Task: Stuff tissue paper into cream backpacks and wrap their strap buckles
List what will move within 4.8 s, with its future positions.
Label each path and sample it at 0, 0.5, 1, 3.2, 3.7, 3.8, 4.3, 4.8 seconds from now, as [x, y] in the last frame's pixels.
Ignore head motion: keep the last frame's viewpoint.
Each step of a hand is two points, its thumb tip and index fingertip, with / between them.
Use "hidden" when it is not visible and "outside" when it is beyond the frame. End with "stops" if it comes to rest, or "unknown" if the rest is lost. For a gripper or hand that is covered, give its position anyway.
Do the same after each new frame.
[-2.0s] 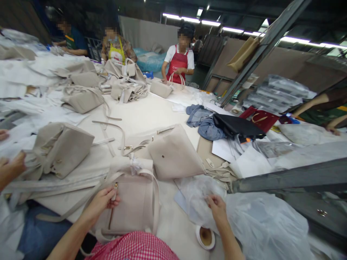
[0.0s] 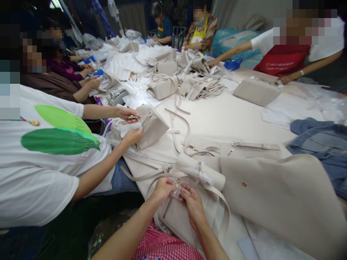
cream backpack with gold zippers: [190, 212] [190, 210] [190, 207] [186, 200] [189, 201] [189, 200] [189, 207] [188, 206]
strip of clear tape: hidden hidden hidden hidden hidden outside [200, 218] [176, 186]
left hand: [178, 187]/[174, 185] [178, 186]/[174, 188] [174, 185]/[174, 187] [181, 186]/[182, 186] [182, 187]/[184, 189] [182, 187]/[184, 188] [179, 189]/[178, 191] [175, 190]/[175, 188]
right hand: [180, 190]/[180, 186] [177, 185]/[180, 186] [177, 182]/[180, 186] outside unknown

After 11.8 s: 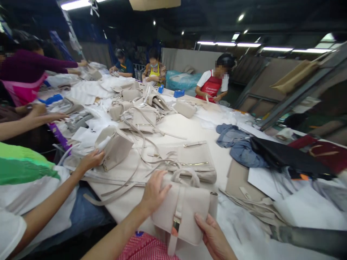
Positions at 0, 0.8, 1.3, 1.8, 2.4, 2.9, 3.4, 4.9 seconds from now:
cream backpack with flap and buckle strap: [183, 212] [180, 198] [187, 186] [180, 205] [180, 213] [177, 214] stops
left hand: [168, 185]/[168, 173] [183, 181]/[179, 187] [184, 179]/[181, 186] [180, 183]/[182, 187] [184, 201]/[188, 205] [178, 212]/[175, 203] [180, 222]/[177, 221] [188, 228]/[185, 218]

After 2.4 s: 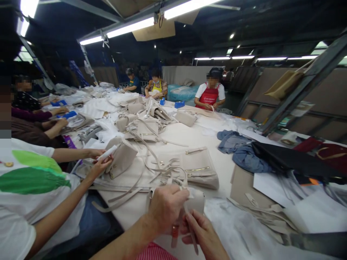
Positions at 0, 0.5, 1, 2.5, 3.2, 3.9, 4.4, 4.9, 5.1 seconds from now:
cream backpack with flap and buckle strap: [180, 208] [178, 209] [178, 209] [176, 208] [179, 206] [181, 207] [179, 200] stops
left hand: [183, 195]/[187, 200] [179, 207]/[176, 200] [181, 217]/[178, 217] [188, 221]/[186, 214] [181, 222]/[179, 219] [178, 197]/[174, 201] [188, 202]/[186, 204] [185, 210]/[181, 213] [185, 207]/[182, 211]
right hand: [185, 211]/[182, 222] [179, 217]/[179, 210] [182, 212]/[186, 201] [185, 221]/[187, 210] [187, 219]/[194, 213] [183, 241]/[188, 240] [188, 237]/[190, 235] outside outside

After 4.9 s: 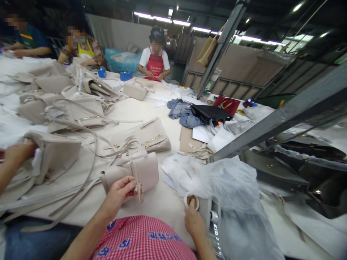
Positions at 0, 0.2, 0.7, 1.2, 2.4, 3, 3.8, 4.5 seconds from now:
white tissue paper sheet: hidden hidden [168, 182] [168, 183] [167, 198] [145, 196] [137, 205] [135, 176]
left hand: [138, 182]/[136, 186] [137, 179]/[136, 184] [135, 181]/[133, 186] [134, 180]/[132, 185] [133, 188]/[131, 191] [133, 189]/[129, 195] [127, 193]/[130, 191] [123, 182]/[122, 162]
right hand: [191, 210]/[192, 201] [193, 210]/[191, 202] [173, 188]/[170, 185] [172, 189]/[169, 187] [173, 179]/[172, 174] [153, 188]/[153, 183] [140, 193]/[141, 189] [132, 182]/[134, 175]

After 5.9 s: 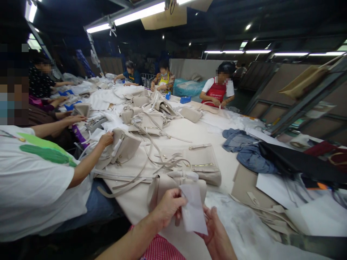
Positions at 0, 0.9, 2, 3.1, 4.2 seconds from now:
white tissue paper sheet: [193, 209] [201, 210] [188, 210] [180, 208] [178, 206]
left hand: [187, 203]/[187, 202] [191, 192]/[186, 190] [190, 198]/[189, 201] [176, 197]/[178, 197] [182, 200]/[178, 199]
right hand: [212, 210]/[194, 206] [202, 226]/[198, 227] [191, 238]/[187, 217] [182, 202]/[181, 204] [184, 196]/[184, 203]

